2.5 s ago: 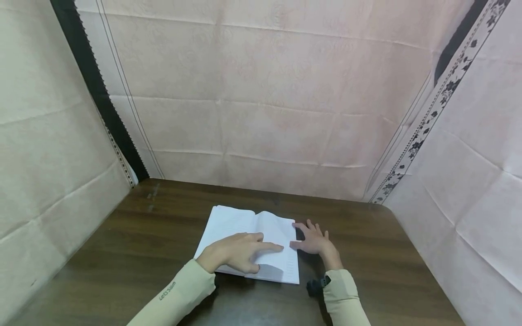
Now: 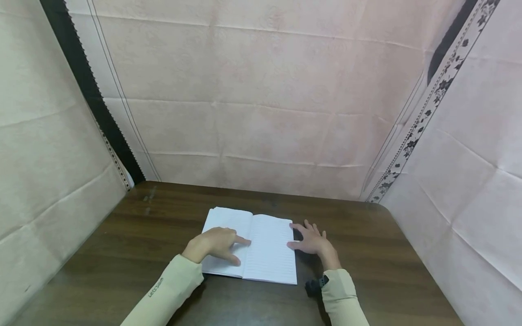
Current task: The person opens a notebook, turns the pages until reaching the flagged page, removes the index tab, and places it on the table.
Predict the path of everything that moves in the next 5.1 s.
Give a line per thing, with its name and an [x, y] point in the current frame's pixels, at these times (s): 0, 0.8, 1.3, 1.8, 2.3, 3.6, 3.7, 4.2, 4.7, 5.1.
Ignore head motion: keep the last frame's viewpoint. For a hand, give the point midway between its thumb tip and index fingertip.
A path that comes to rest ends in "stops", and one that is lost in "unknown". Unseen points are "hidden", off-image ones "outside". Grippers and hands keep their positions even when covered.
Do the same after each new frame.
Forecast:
left hand: [243, 254] [254, 261] [261, 268] [268, 269] [268, 265] [256, 241] [253, 240] [244, 236] [230, 237] [224, 242]

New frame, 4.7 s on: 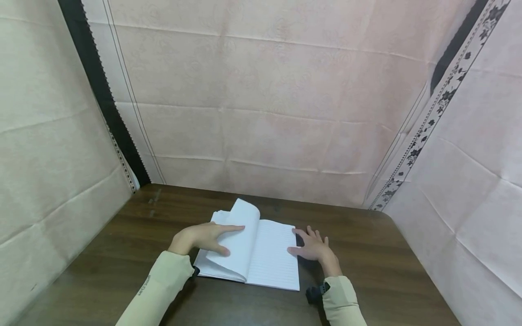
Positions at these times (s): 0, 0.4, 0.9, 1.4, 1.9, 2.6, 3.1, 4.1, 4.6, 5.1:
left hand: [234, 240] [228, 245] [237, 248] [256, 263] [268, 272] [273, 271] [273, 265] [267, 243] [252, 234] [237, 236]

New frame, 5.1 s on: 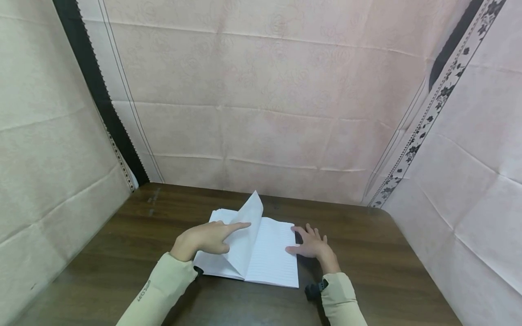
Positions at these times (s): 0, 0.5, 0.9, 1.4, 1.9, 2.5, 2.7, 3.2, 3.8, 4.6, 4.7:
left hand: [235, 235] [228, 248] [221, 250] [215, 248] [236, 247] [256, 258] [260, 261] [267, 266] [273, 259] [262, 237] [259, 234]

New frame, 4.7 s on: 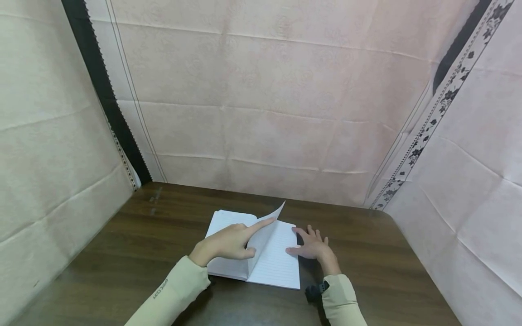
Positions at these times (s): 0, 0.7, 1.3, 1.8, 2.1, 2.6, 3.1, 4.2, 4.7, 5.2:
left hand: [261, 235] [247, 234] [234, 234] [223, 242] [221, 247] [219, 244] [238, 248] [264, 258] [270, 265] [271, 260]

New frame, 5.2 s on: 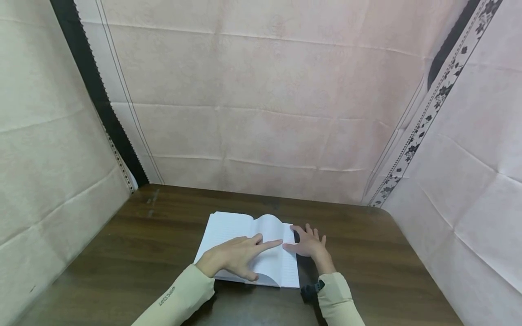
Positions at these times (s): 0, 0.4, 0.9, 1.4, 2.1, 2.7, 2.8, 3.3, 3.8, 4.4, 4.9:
left hand: [268, 260] [269, 249] [259, 234] [248, 234] [229, 237] [225, 238] [222, 240] [217, 245] [226, 244] [247, 253] [248, 255]
right hand: [287, 236] [286, 236] [287, 236] [287, 237] [288, 238] [288, 238] [288, 238] [289, 239] [290, 241] [289, 246] [289, 248]

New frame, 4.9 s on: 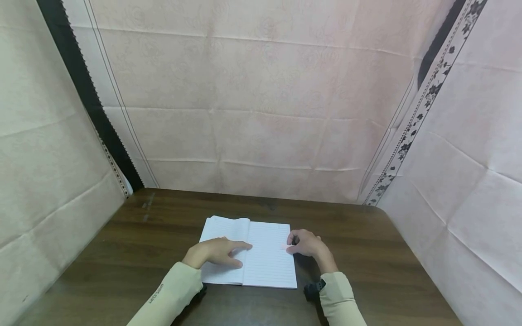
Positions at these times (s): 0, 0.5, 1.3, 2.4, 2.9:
small pale pink index tab: [286, 246] [288, 245] [299, 245] [305, 246] hidden
right hand: [286, 248] [289, 244] [298, 244] [305, 246] [306, 245]

